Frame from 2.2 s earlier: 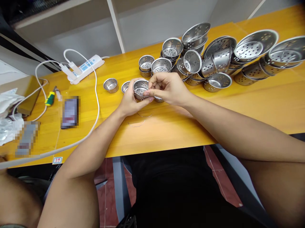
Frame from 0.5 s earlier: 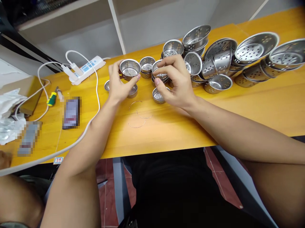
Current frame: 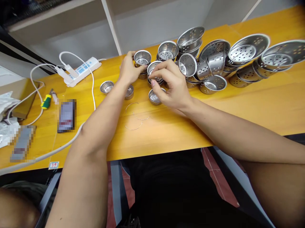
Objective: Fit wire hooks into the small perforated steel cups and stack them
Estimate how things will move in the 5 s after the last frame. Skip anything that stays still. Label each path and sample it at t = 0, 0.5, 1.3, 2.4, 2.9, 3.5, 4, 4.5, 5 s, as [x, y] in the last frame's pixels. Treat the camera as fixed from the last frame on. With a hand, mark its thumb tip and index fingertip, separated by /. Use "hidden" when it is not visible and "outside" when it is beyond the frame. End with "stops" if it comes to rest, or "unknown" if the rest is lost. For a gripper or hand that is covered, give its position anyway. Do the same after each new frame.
small perforated steel cup: [128, 92] [128, 92] [124, 87] [124, 88] [127, 95] [133, 102] [136, 104] [129, 96] [132, 96]
thin curved wire hook: hidden hidden hidden [135, 112] [144, 77] [149, 73] [142, 85] [150, 75] [144, 78]
left hand: [144, 69]/[138, 55] [134, 85]/[124, 70] [132, 92]/[118, 77] [132, 95]/[120, 78] [137, 104]/[127, 84] [143, 115]/[136, 84] [146, 115]/[144, 90] [143, 109]/[125, 75] [142, 109]/[132, 83]
right hand: [150, 85]/[143, 78] [148, 92]/[142, 92] [136, 133]/[125, 112] [136, 110]/[137, 112] [151, 79]/[151, 80] [156, 70]/[156, 73] [145, 87]/[144, 88] [149, 78]/[149, 77] [147, 82]/[145, 82]

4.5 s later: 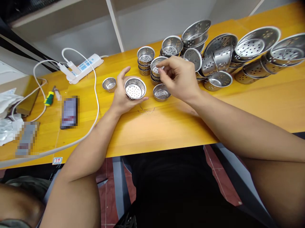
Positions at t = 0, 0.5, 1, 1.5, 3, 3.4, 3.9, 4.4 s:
thin curved wire hook: [155, 68] [149, 72] [146, 77] [144, 81] [143, 88] [144, 88] [141, 88] [143, 81]
left hand: [147, 104]/[129, 69] [146, 105]/[136, 78] [148, 102]/[134, 77] [151, 105]/[138, 80] [145, 104]/[138, 79] [146, 105]/[137, 76] [145, 104]/[134, 75] [147, 100]/[138, 77]
right hand: [155, 72]/[153, 71] [152, 75]/[149, 76] [145, 81]/[143, 81] [142, 81]/[144, 82] [142, 102]/[145, 94] [141, 99]/[146, 95] [146, 98]/[140, 95] [146, 97]/[141, 97]

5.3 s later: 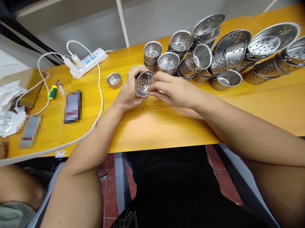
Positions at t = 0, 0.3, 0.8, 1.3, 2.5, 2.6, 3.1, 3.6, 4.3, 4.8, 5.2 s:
small perforated steel cup: [144, 84] [145, 84] [145, 84] [146, 84] [142, 82] [143, 82] [139, 79] [137, 53] [151, 46] stops
small perforated steel cup: [114, 80] [114, 80] [114, 80] [114, 80] [114, 80] [114, 80] [114, 80] [114, 80] [114, 80] [117, 79] [141, 77]
left hand: [153, 97]/[146, 72] [152, 97]/[146, 72] [153, 96]/[146, 71] [151, 97]/[146, 72] [149, 97]/[138, 70] [149, 97]/[138, 70] [146, 93]/[136, 69] [141, 67]/[130, 45] [150, 62]/[137, 36] [126, 84]/[110, 67] [143, 92]/[132, 64]
right hand: [151, 95]/[146, 94] [150, 95]/[148, 94] [151, 94]/[148, 93] [152, 94]/[148, 92] [147, 97]/[141, 87] [146, 98]/[140, 88] [150, 91]/[145, 77] [149, 96]/[147, 97] [150, 94]/[149, 96] [163, 91]/[166, 87] [162, 87]/[161, 85]

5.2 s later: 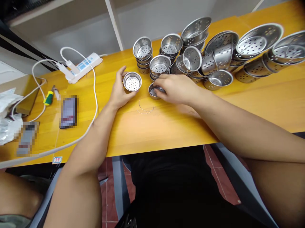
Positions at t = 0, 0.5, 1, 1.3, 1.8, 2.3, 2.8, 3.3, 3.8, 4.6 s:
small perforated steel cup: [132, 82] [133, 83] [133, 83] [131, 85] [130, 85] [130, 85] [126, 82] stops
thin curved wire hook: [141, 107] [142, 108] [146, 103] [145, 105] [151, 112] [149, 111] [137, 96] [139, 82] [139, 85] [149, 81]
left hand: [138, 95]/[125, 68] [140, 94]/[132, 73] [141, 93]/[133, 73] [142, 93]/[134, 74] [143, 92]/[135, 74] [142, 93]/[135, 74] [138, 89]/[129, 71] stops
right hand: [156, 89]/[155, 88] [144, 114]/[145, 110] [153, 104]/[151, 107] [154, 107]/[149, 108] [163, 112]/[163, 116] [155, 113]/[155, 114] [143, 97]/[142, 99] [143, 89]/[145, 87] [144, 90]/[143, 87] [144, 88]/[150, 84]

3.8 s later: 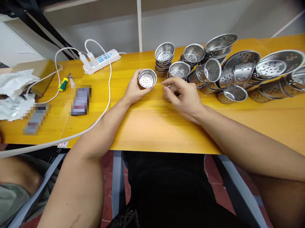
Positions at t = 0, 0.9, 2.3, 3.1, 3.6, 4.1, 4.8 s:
thin curved wire hook: [159, 84] [169, 82] [151, 64] [150, 71] [147, 78] [148, 79] [150, 74]
right hand: [162, 90]/[161, 87] [163, 88]/[167, 86] [147, 70]/[154, 69] [144, 75]/[151, 74] [140, 81]/[147, 78] [141, 86]/[152, 79] [147, 79]/[150, 77]

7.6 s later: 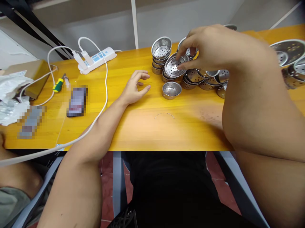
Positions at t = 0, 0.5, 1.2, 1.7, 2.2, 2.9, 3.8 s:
small perforated steel cup: [172, 91] [172, 91] [162, 89] [151, 81] [152, 82] [152, 81] [152, 74]
thin curved wire hook: [165, 114] [165, 114] [165, 114] [163, 111] [161, 107] [157, 100] [169, 70]
left hand: [148, 88]/[149, 79] [151, 91]/[151, 85] [158, 103]/[159, 83] [158, 93]/[153, 72] [159, 93]/[153, 73] [159, 94]/[152, 74] [154, 90]/[151, 65]
right hand: [179, 69]/[179, 64] [178, 64]/[188, 56] [170, 94]/[170, 97] [170, 112]/[171, 111] unknown

